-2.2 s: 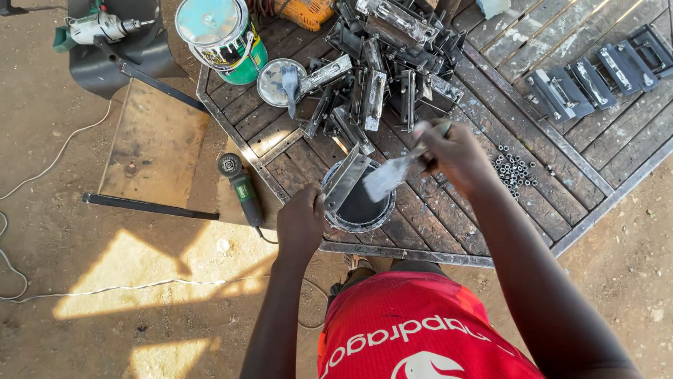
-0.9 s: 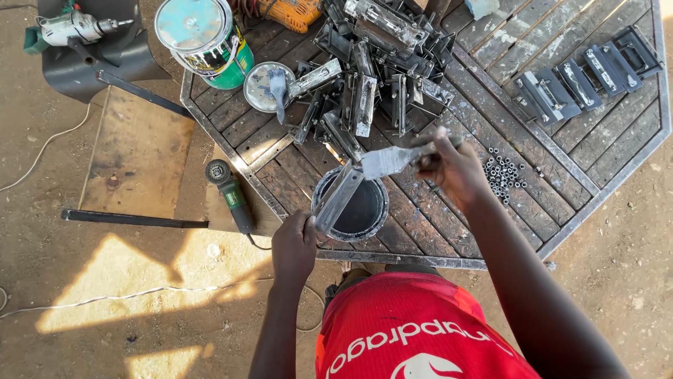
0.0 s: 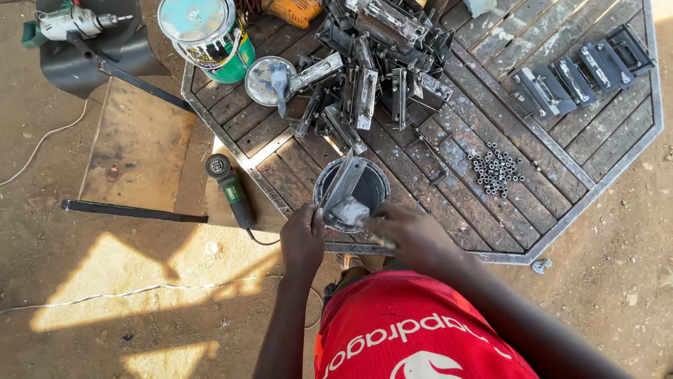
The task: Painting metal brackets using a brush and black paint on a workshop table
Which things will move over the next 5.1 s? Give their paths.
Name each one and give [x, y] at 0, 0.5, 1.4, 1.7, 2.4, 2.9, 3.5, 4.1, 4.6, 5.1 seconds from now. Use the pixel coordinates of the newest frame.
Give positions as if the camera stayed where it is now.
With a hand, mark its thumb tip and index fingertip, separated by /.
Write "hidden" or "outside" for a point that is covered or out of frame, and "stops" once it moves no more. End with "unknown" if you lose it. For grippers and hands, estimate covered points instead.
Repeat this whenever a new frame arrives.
paint-covered flat brush: [366, 222] [355, 244] [414, 170] [421, 179] [401, 169] [425, 140] [419, 150] [422, 152] [443, 125] [391, 180]
metal angle bracket with holes: [342, 186] [344, 197] [354, 210] [354, 209] [365, 191] [363, 198] [371, 195] [372, 189] [372, 192] [371, 198]
left hand: [317, 211]/[319, 213] [315, 221]/[318, 223] [330, 236]/[333, 236] [330, 236]/[332, 236] [335, 218]/[340, 218] [333, 222]/[336, 223] [347, 215]/[350, 214] [347, 212]/[351, 213] [340, 213]/[347, 218] [337, 210]/[345, 209]
right hand: [373, 234]/[367, 228] [364, 260]/[357, 252] [428, 170]/[433, 168] [432, 169]/[435, 174] [398, 165]/[412, 169] [426, 131]/[437, 139] [410, 145]/[421, 156] [422, 140]/[431, 149] [444, 112]/[450, 125] [403, 179]/[393, 172]

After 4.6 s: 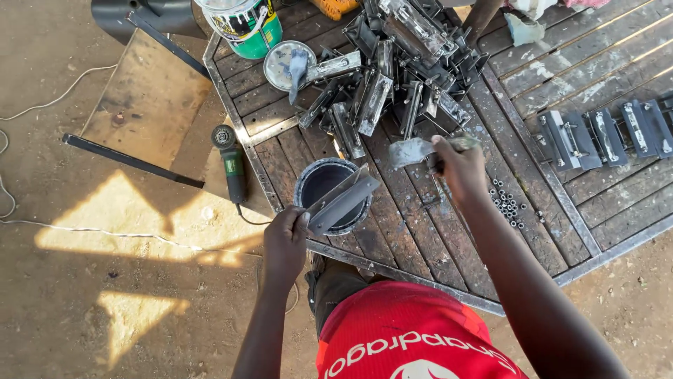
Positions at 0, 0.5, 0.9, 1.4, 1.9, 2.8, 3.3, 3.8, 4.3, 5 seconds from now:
paint-covered flat brush: [431, 149] [357, 193] [358, 187] [388, 171] [382, 163] [381, 157] [416, 136] [416, 160] [414, 148] [388, 164]
metal angle bracket with holes: [342, 200] [342, 205] [339, 204] [338, 201] [312, 211] [324, 201] [326, 199] [323, 194] [327, 205] [338, 203]
left hand: [303, 212]/[310, 219] [304, 209]/[315, 210] [303, 205]/[315, 202] [296, 206]/[306, 213] [271, 221]/[281, 226] [284, 212]/[295, 215] [280, 208]/[291, 212] [286, 205]/[292, 215] [283, 217]/[293, 223] [294, 212]/[304, 219]
right hand: [435, 137]/[438, 151] [367, 195]/[363, 186] [369, 192]/[367, 179] [393, 176]/[394, 169] [385, 172]/[385, 161] [386, 161]/[383, 152] [414, 138]/[414, 136] [434, 140]/[432, 139] [420, 135]/[420, 146] [394, 163]/[389, 156]

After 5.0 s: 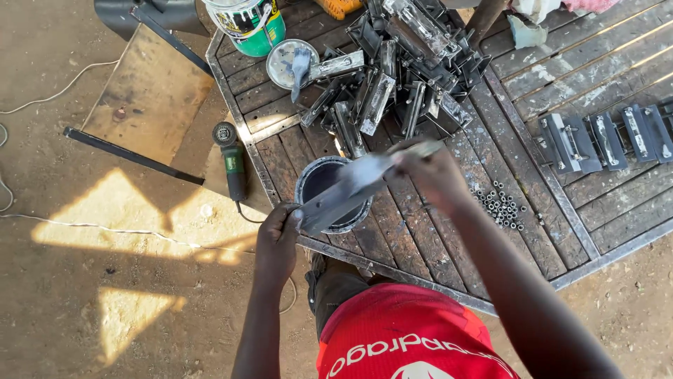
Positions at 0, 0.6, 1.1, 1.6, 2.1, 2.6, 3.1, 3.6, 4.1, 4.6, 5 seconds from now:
paint-covered flat brush: [389, 162] [427, 151] [417, 161] [415, 196] [427, 176] [467, 170] [474, 196] [479, 215] [483, 230] [457, 230] [433, 227]
metal angle bracket with holes: [339, 201] [304, 180] [292, 171] [314, 185] [366, 167] [396, 185] [364, 193] [365, 181] [366, 184] [362, 190] [366, 182]
metal bar with two bolts: [431, 171] [431, 171] [431, 171] [431, 171] [431, 171] [431, 171] [431, 171] [448, 132] [470, 139] [497, 146] [459, 154]
left hand: [294, 209]/[305, 216] [302, 223]/[295, 229] [292, 212]/[290, 217] [306, 205]/[312, 208] [356, 183]/[364, 192] [395, 192]/[388, 189] [343, 171]/[341, 172] [318, 153]/[321, 164] [327, 157]/[325, 161] [325, 161]/[320, 162] [326, 155]/[320, 153]
right hand: [395, 161]/[390, 155] [436, 151]/[433, 145] [424, 157]/[417, 154] [382, 201]/[382, 195] [372, 199]/[379, 190] [402, 191]/[415, 189] [472, 171]/[465, 168] [439, 174]/[441, 177] [457, 196]/[445, 189] [444, 193]/[433, 186] [422, 188]/[413, 183]

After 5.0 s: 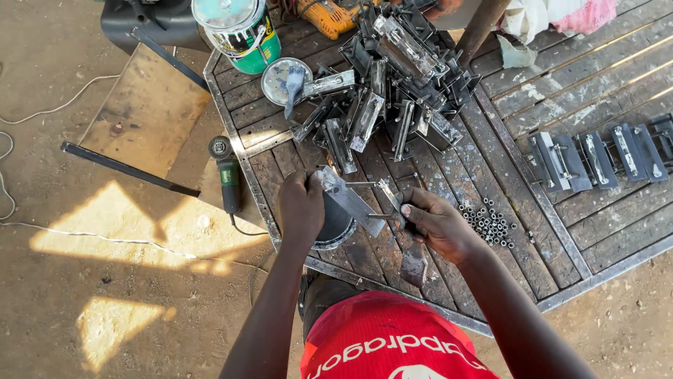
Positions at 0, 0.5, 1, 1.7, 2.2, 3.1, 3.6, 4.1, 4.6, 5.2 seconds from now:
paint-covered flat brush: [414, 248] [409, 252] [409, 249] [410, 252] [405, 256] hidden hidden hidden [409, 246] [380, 224]
metal angle bracket with holes: [351, 201] [350, 200] [353, 198] [352, 204] [348, 206] [351, 210] [336, 222] [334, 220] [337, 184] [337, 150]
metal bar with two bolts: [393, 200] [383, 207] [383, 204] [379, 212] [372, 218] [347, 211] [328, 223] [329, 217] [332, 180] [328, 149]
left hand: [311, 174]/[306, 171] [312, 171]/[307, 168] [316, 171]/[310, 167] [313, 175]/[304, 171] [309, 179]/[308, 177] [315, 189]/[312, 187] [298, 193]/[307, 195] [304, 186]/[313, 195] [294, 170]/[302, 177] [291, 161]/[303, 162]
right hand: [403, 209]/[395, 204] [396, 212]/[389, 208] [397, 212]/[389, 208] [394, 217]/[385, 215] [390, 220]/[382, 219] [407, 203]/[410, 199] [420, 210]/[430, 206] [419, 200]/[430, 196] [395, 194]/[389, 196] [354, 174]/[360, 166]

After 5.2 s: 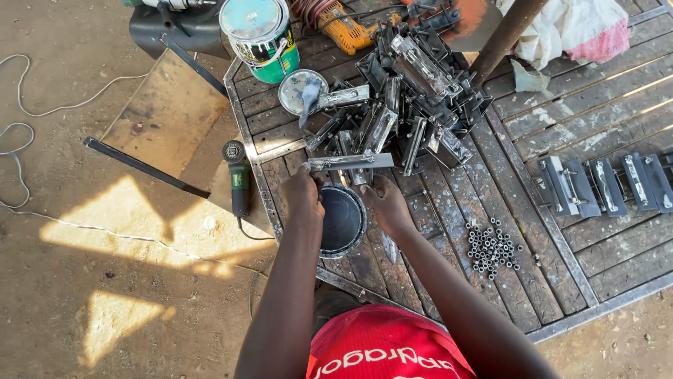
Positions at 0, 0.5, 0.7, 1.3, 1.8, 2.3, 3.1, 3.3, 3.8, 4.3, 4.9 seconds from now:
paint-covered flat brush: [387, 237] [403, 237] [409, 237] [393, 237] hidden hidden [426, 220] [408, 192] [352, 204] [322, 210] [343, 207]
metal angle bracket with holes: [349, 162] [363, 162] [372, 165] [352, 172] [371, 173] [364, 184] [293, 206] [275, 210] [275, 244] [264, 255] [263, 257]
metal bar with two bolts: [341, 160] [362, 153] [371, 154] [351, 160] [367, 163] hidden hidden hidden [280, 237] [272, 246] [272, 249]
left hand: [303, 169]/[315, 171] [316, 178]/[324, 182] [347, 185]/[370, 194] [334, 190]/[378, 182] [360, 195]/[366, 203] [372, 185]/[370, 207] [286, 207]/[289, 227] [278, 209]/[279, 232] [275, 265]/[246, 228] [267, 283]/[243, 236] [265, 286]/[243, 238]
right hand: [364, 186]/[371, 179] [387, 168]/[385, 187] [402, 172]/[390, 191] [384, 178]/[378, 198] [397, 177]/[390, 199] [364, 209]/[371, 215] [422, 201]/[427, 201] [417, 184]/[416, 188] [359, 203]/[357, 199] [321, 210]/[317, 203] [341, 202]/[344, 203]

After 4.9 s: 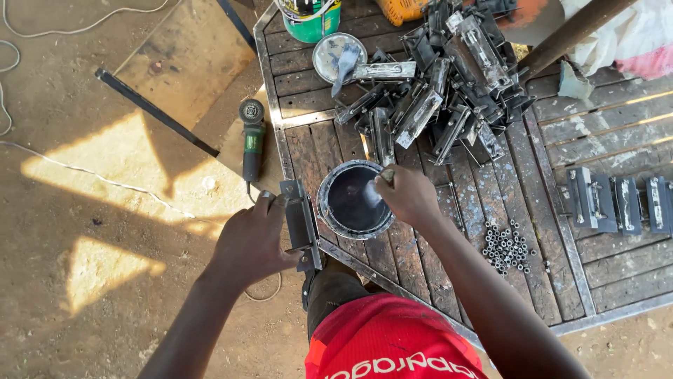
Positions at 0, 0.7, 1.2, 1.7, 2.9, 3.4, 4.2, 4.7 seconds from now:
paint-covered flat brush: [380, 184] [404, 195] [395, 211] [415, 179] [394, 158] [408, 151] [404, 152] [410, 158]
metal angle bracket with holes: [301, 225] [311, 225] [314, 229] [331, 236] [344, 226] [326, 216] [349, 231] [340, 241]
metal bar with two bolts: [310, 218] [322, 218] [326, 223] [338, 226] [357, 214] [340, 205] [371, 220] hidden
left hand: [300, 255]/[281, 201] [310, 257]/[293, 202] [314, 261]/[297, 204] [322, 257]/[308, 202] [337, 256]/[341, 188] [306, 248]/[321, 187] [350, 257]/[350, 191] [319, 241]/[345, 215]
right hand: [380, 178]/[380, 180] [416, 193]/[410, 198] [404, 208]/[409, 199] [444, 170]/[437, 173] [419, 139]/[416, 148] [440, 135]/[435, 143] [438, 130]/[431, 138] [428, 136]/[423, 146]

